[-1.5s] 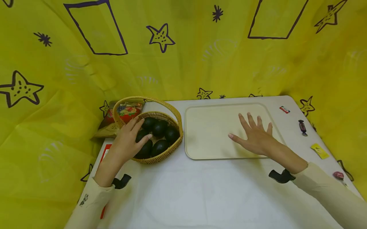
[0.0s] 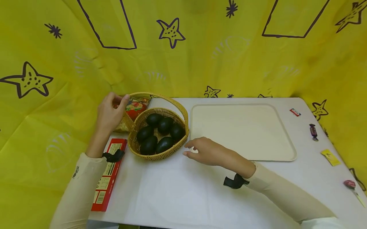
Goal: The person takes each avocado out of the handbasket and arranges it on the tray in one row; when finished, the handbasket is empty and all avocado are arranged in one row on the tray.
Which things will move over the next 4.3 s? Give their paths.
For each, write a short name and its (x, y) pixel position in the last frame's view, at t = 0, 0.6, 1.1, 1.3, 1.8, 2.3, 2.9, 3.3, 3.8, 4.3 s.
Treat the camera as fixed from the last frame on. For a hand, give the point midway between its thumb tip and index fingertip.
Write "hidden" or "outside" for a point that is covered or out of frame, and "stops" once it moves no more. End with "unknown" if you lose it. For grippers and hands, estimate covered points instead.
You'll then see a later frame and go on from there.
dark green avocado: (166, 125) (166, 125) hidden hidden hidden (158, 133) (160, 132) (154, 129) (159, 137) (183, 142)
right hand: (187, 152) (166, 137) (166, 129) (167, 125) (163, 126) (162, 129) (162, 129) (155, 128) (159, 137) (186, 142)

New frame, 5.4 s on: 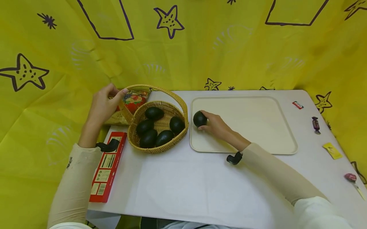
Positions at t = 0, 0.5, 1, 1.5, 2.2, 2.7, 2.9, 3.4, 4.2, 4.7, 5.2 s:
right hand: (203, 119) (198, 118) (200, 116) (202, 117) (174, 134) (152, 139) (149, 142) (144, 143) (149, 143) (148, 143) (149, 140)

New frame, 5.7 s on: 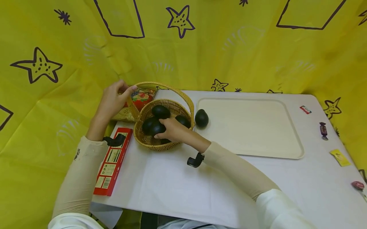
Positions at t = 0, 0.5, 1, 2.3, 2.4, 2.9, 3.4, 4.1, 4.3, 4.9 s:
dark green avocado: (157, 129) (167, 130) (208, 128) (216, 118) stops
right hand: (159, 128) (170, 130) (213, 128) (219, 118) (219, 118) (220, 119) (220, 118) (203, 134) (191, 138) (162, 134)

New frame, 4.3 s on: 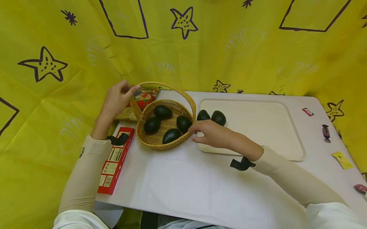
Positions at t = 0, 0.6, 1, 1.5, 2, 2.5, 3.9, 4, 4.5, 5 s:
dark green avocado: (153, 125) (153, 125) (153, 125) (151, 125) (149, 124) (148, 124) (153, 126) (155, 126) (167, 136) (195, 143)
right hand: (193, 138) (164, 134) (152, 133) (148, 128) (152, 123) (153, 126) (156, 125) (157, 125) (170, 137) (201, 144)

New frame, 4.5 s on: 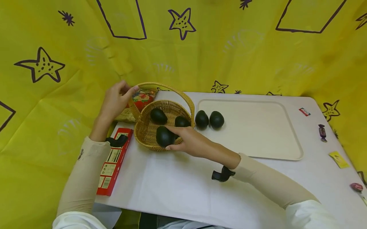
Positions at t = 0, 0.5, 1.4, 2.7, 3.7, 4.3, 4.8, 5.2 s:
dark green avocado: (165, 137) (193, 143) (234, 118) (230, 122) stops
right hand: (169, 137) (199, 144) (241, 120) (235, 122) (202, 135) (155, 128) (148, 123) (150, 116)

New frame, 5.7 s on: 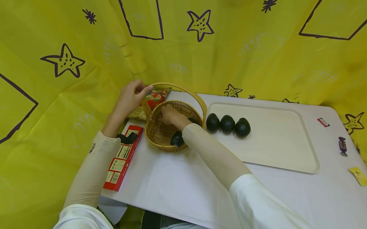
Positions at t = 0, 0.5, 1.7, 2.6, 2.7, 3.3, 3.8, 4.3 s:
dark green avocado: hidden hidden (166, 117) (166, 117) (166, 117) (170, 122) (195, 133) (239, 129)
right hand: (163, 114) (159, 115) (170, 118) (169, 116) (169, 116) (173, 121) (198, 131) (245, 130)

